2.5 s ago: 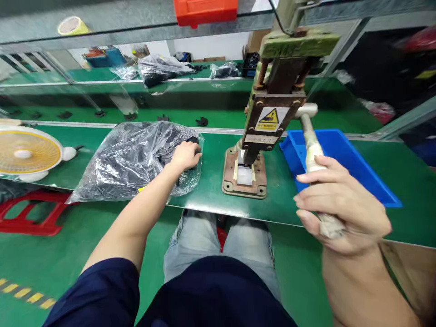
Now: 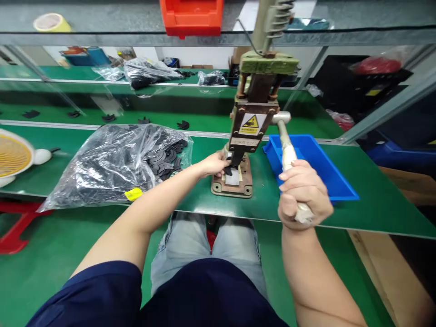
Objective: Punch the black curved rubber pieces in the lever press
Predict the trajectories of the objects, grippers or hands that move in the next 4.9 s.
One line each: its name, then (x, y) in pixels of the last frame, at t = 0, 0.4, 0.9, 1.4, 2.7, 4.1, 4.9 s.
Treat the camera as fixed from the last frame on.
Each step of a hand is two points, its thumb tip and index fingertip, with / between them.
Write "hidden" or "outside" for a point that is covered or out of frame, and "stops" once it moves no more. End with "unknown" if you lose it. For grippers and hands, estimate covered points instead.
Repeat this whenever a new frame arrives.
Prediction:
tape-wrapped press lever: (290, 159) (289, 157) (288, 160) (288, 159) (287, 160) (286, 158) (353, 96)
black curved rubber piece: hidden hidden (174, 152) (201, 160) (222, 163) stops
left hand: (237, 164)/(230, 165) (179, 158)/(175, 152) (174, 155)/(171, 151) (206, 160)/(201, 162) (229, 164)/(219, 164) (230, 166)/(223, 165) (228, 162)/(220, 166)
right hand: (281, 192)/(284, 199) (280, 193)/(283, 197) (281, 194)/(284, 197) (283, 192)/(289, 199) (289, 194)/(292, 200) (285, 191)/(290, 199) (354, 128)/(414, 62)

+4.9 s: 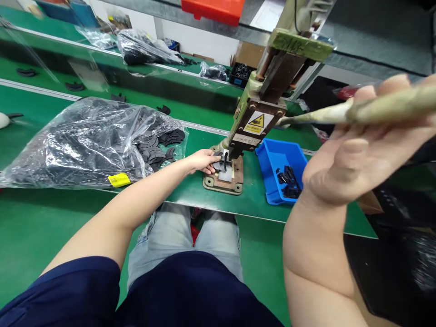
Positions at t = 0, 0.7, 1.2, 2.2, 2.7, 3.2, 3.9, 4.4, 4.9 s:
black curved rubber piece: (225, 162) (214, 182) (213, 184) (200, 116) stops
black curved rubber piece: (219, 161) (207, 181) (209, 185) (200, 116) stops
narrow black plastic strip: hidden hidden hidden hidden hidden (294, 176) (213, 194) (211, 194) (218, 177)
left hand: (225, 157)/(217, 160) (212, 175)/(203, 174) (215, 179)/(202, 182) (207, 121)/(204, 124) (206, 169)/(203, 165) (204, 174)/(202, 171) (211, 197)/(214, 189) (211, 198)/(211, 194) (217, 178)/(215, 173)
right hand: (361, 139)/(424, 89) (217, 184)/(217, 184) (216, 188)/(216, 188) (285, 190)/(278, 184) (274, 179)/(282, 181) (290, 176)/(296, 177) (217, 194)/(215, 188) (217, 194)/(213, 188) (253, 181)/(245, 178)

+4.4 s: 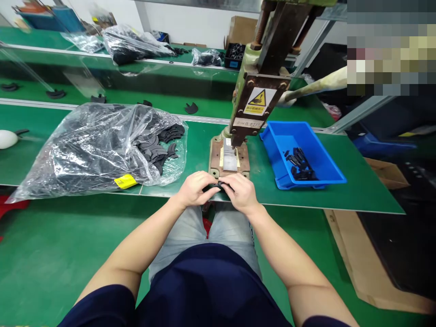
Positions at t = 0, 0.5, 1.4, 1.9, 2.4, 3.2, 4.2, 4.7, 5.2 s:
tape-wrapped press lever: (344, 77) (344, 77) (301, 148) (294, 144) (295, 145) (296, 146) stops
narrow black plastic strip: (215, 185) (220, 167) (241, 152) (238, 149) (238, 149) hidden hidden hidden hidden
black curved rubber piece: hidden hidden hidden hidden (182, 145) (225, 155) (224, 155) (226, 155) (230, 153)
left hand: (218, 190)/(217, 186) (222, 169)/(219, 164) (228, 155)/(230, 155) (179, 145)/(175, 141) (186, 148)/(180, 146) (234, 147)/(223, 150) (235, 151)/(226, 153) (232, 152)/(225, 154) (183, 141)/(183, 140)
right hand: (223, 186)/(219, 180) (259, 168)/(251, 165) (293, 176)/(302, 187) (285, 179)/(290, 189) (286, 180)/(290, 189) (290, 182)/(291, 189) (291, 181)/(292, 190) (293, 180)/(291, 189) (288, 180)/(290, 187)

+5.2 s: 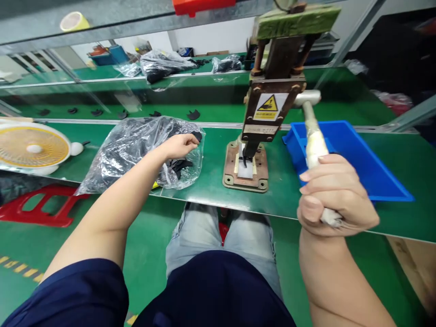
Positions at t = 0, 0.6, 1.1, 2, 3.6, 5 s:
tape-wrapped press lever: (317, 153) (313, 153) (312, 154) (312, 153) (374, 76) (374, 76)
black curved rubber piece: (245, 160) (245, 160) (245, 160) (245, 160) (230, 182) (224, 168)
black curved rubber piece: hidden (180, 154) (209, 152) (235, 156) (220, 181) (222, 168)
left hand: (197, 149)/(198, 147) (177, 160)/(180, 155) (212, 159)/(215, 150) (242, 156)/(230, 156) (229, 178)/(214, 181) (234, 168)/(228, 167)
right hand: (300, 194)/(305, 202) (301, 193)/(307, 201) (301, 195)/(308, 201) (305, 195)/(309, 202) (225, 185)/(227, 183) (252, 187)/(253, 177)

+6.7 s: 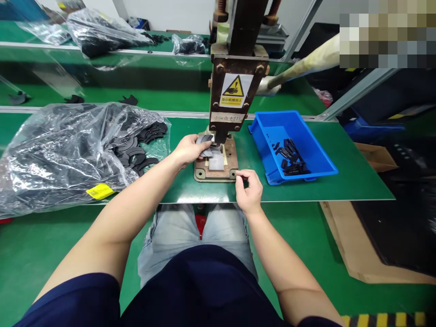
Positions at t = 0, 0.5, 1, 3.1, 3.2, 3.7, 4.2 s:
black curved rubber piece: (206, 144) (185, 131) (184, 123) (164, 90) stops
black curved rubber piece: (204, 144) (185, 131) (184, 123) (164, 90) stops
left hand: (216, 143)/(207, 146) (195, 125)/(188, 130) (194, 125)/(187, 129) (161, 86)/(163, 80) (160, 92)/(161, 85) (160, 191)/(168, 181) (152, 153)/(152, 148)

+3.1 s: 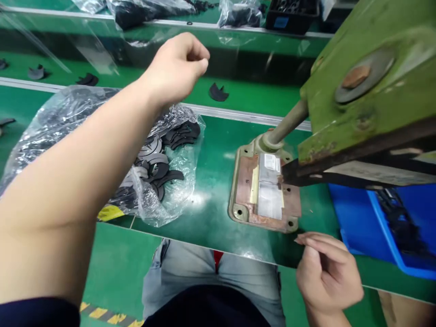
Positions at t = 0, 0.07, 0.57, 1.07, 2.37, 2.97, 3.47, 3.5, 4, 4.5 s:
clear plastic bag of black rubber pieces: (109, 154) (109, 154) (109, 154) (109, 154) hidden (99, 154) (93, 155) (93, 156) (80, 168) (77, 174)
left hand: (202, 75)/(206, 64) (199, 85)/(202, 74) (178, 226)/(190, 215) (174, 172)/(174, 162) unknown

